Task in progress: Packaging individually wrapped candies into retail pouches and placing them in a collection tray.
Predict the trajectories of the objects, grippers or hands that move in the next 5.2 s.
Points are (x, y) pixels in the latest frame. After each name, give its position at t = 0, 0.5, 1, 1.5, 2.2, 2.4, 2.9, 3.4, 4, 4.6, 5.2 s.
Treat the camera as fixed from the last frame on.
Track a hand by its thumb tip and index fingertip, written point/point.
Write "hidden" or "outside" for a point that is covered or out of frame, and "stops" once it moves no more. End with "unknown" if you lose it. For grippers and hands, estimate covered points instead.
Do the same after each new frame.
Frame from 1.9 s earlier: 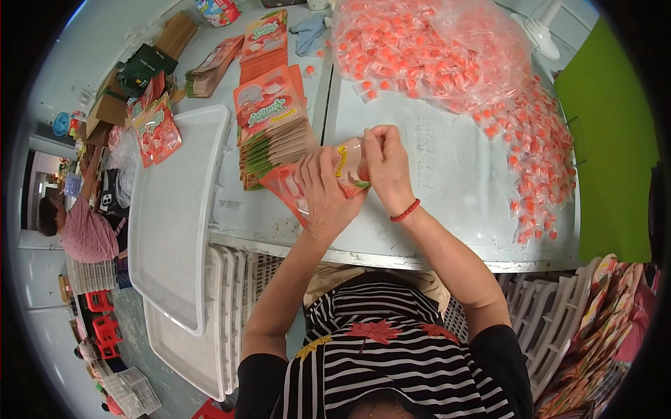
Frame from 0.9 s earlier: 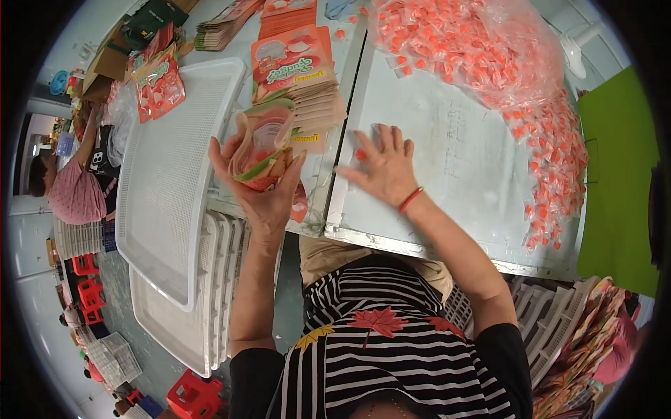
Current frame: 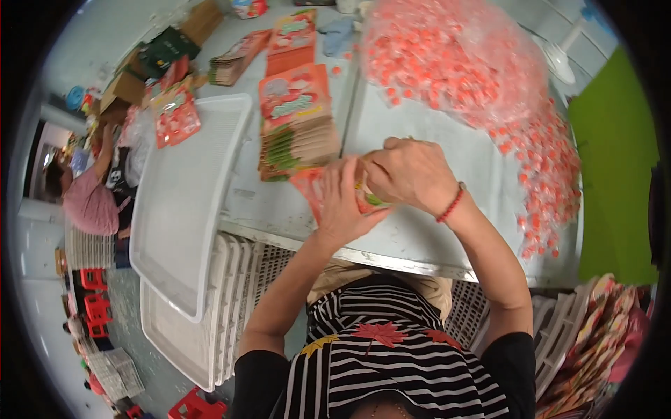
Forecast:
orange candy pouch: (333, 186) (324, 187) (314, 169) (316, 231) (337, 236) (346, 227) (353, 231) (356, 224) (344, 244) (332, 235) (311, 198)
left hand: (387, 204)/(353, 154) (396, 194)/(354, 141) (391, 182)/(320, 132) (354, 162)/(373, 159) (367, 167)/(367, 167) (377, 182)/(378, 174) (386, 181)/(389, 174) (382, 175)/(383, 172) (363, 163)/(355, 181) (363, 170)/(361, 173) (347, 185)/(305, 146)
right hand: (372, 165)/(382, 165) (374, 150)/(372, 152) (361, 178)/(370, 167) (390, 225)/(391, 198) (409, 205)/(421, 191) (406, 208)/(410, 191) (406, 202)/(402, 188) (408, 203)/(410, 190) (419, 189)/(421, 184) (406, 188)/(419, 186) (401, 178)/(404, 180)

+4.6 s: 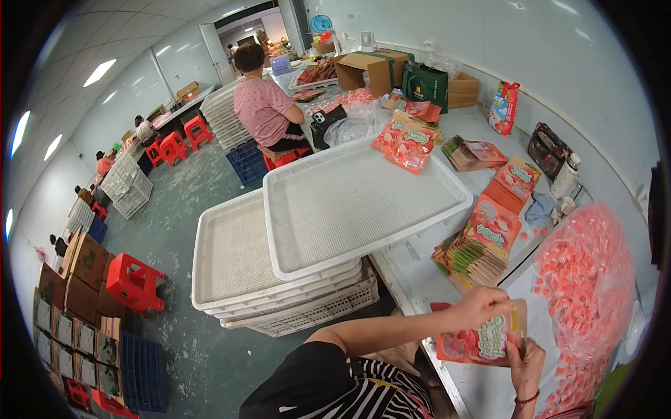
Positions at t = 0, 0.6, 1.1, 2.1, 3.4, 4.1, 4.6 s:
orange candy pouch: (482, 337) (505, 316) (480, 222) (434, 153) (436, 161) stops
orange candy pouch: (491, 226) (491, 226) (491, 226) (491, 226) (497, 227) (516, 283) (511, 310)
left hand: (509, 317)/(503, 317) (495, 317)/(498, 274) (465, 237)/(456, 205) (438, 173)/(408, 169) (479, 248)/(480, 242) (496, 316)/(492, 307) (492, 343)/(506, 332)
right hand: (509, 346)/(515, 351) (519, 338)/(517, 340) (502, 299)/(502, 284) (499, 336)/(497, 334) (486, 367)/(487, 362) (503, 326)/(498, 324) (494, 350)/(502, 345)

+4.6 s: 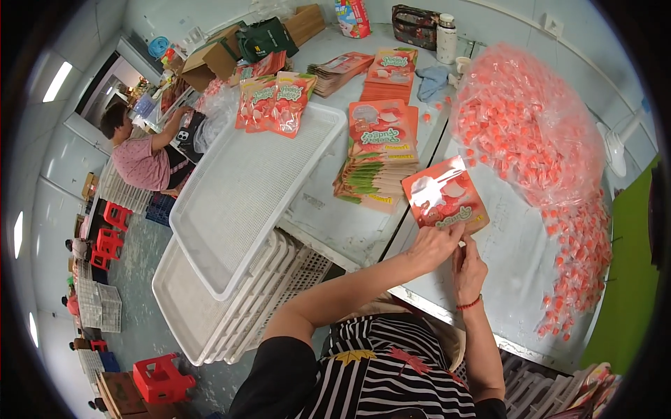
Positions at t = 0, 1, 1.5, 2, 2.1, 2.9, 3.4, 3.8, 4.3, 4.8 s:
orange candy pouch: (446, 199) (474, 255) (458, 265) (437, 253) (438, 251) (402, 237) (396, 235) (402, 234) (406, 232) (400, 227)
bunch of wrapped orange candies: hidden hidden hidden hidden hidden (493, 260) (493, 260) (493, 260) (453, 259) (464, 245)
left hand: (451, 240)/(459, 222) (463, 311)/(497, 258) (459, 279)/(484, 266) (422, 264)/(442, 229) (423, 265)/(441, 228) (392, 247)/(396, 209) (386, 244)/(383, 206) (393, 245)/(391, 206) (398, 242)/(393, 202) (391, 237)/(383, 198)
right hand: (458, 246)/(462, 237) (472, 254)/(468, 234) (451, 267)/(446, 258) (548, 282)/(563, 276) (538, 276)/(552, 270) (555, 279)/(551, 266) (521, 303)/(536, 297) (521, 282)/(530, 266) (440, 243)/(455, 222) (545, 246)/(558, 238)

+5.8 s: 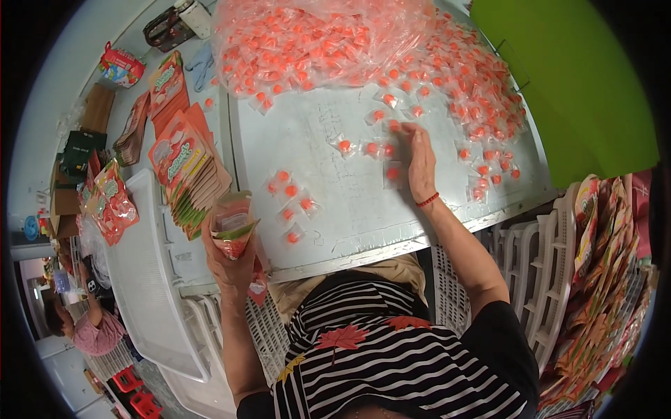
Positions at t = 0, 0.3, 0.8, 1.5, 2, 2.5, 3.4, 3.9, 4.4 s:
orange candy pouch: (233, 228) (232, 225) (225, 233) (228, 228) (233, 225) (234, 230) (255, 208) (261, 198) (261, 199)
handful of wrapped orange candies: (404, 105) (404, 105) (404, 105) (404, 105) (404, 105) (346, 122) (303, 141) (240, 162) hidden
left hand: (248, 236)/(208, 214) (248, 234)/(207, 212) (246, 235)/(204, 215) (248, 234)/(208, 211) (251, 234)/(212, 210) (248, 237)/(208, 214) (274, 216)/(243, 180) (293, 206)/(247, 170) (280, 200)/(237, 170)
right hand: (419, 133)/(402, 125) (358, 137)/(355, 114) (337, 134)/(339, 118) (428, 105)/(428, 91) (406, 155)/(412, 133) (342, 146)/(343, 125) (314, 156)/(309, 145) (278, 119)/(278, 142) (282, 183)/(279, 166)

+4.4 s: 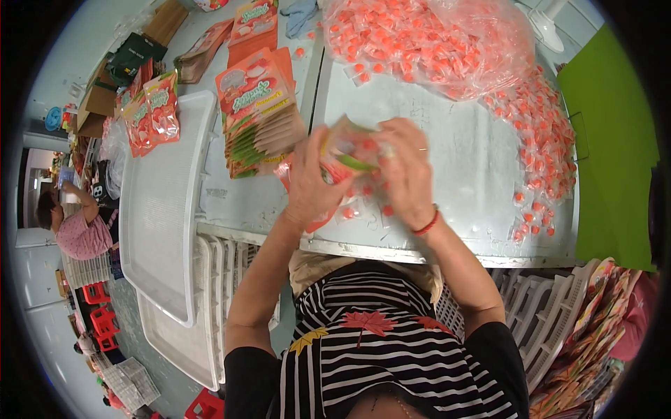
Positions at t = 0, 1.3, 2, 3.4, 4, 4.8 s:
orange candy pouch: (335, 166) (310, 172) (313, 180) (291, 167) (317, 165) (291, 168)
bunch of wrapped orange candies: (366, 202) (365, 168) (355, 158) hidden hidden hidden
left hand: (351, 174)/(324, 128) (336, 187)/(335, 142) (345, 184)/(332, 139) (311, 182)/(273, 141) (339, 182)/(307, 135) (324, 176)/(262, 144)
right hand: (375, 159)/(374, 141) (365, 153)/(371, 150) (365, 139)/(363, 144) (349, 164)/(353, 151) (349, 107)/(341, 110) (346, 217)/(341, 201)

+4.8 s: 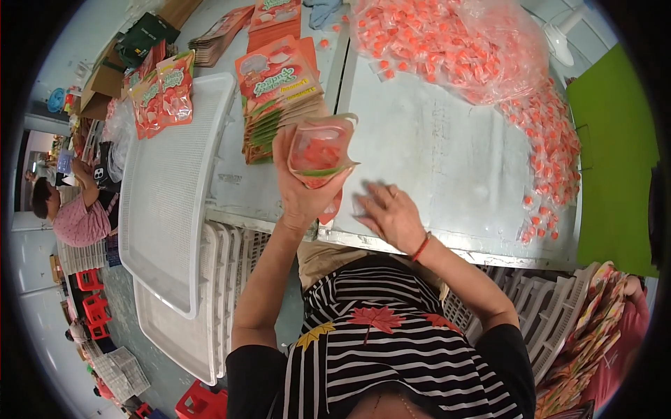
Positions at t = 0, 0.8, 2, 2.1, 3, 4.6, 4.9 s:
orange candy pouch: (319, 155) (348, 155) (363, 195) (364, 196) (380, 194) (177, 83) (201, 76)
left hand: (350, 166)/(292, 127) (370, 169)/(314, 112) (355, 150)/(363, 149) (346, 145)/(358, 145) (372, 166)/(380, 161) (199, 95)/(173, 101) (230, 82)/(188, 89)
right hand: (367, 209)/(363, 192) (369, 171)/(369, 165) (389, 210)/(397, 199) (394, 197)/(395, 180) (397, 183)/(417, 173) (378, 115)/(368, 119) (407, 130)/(397, 132)

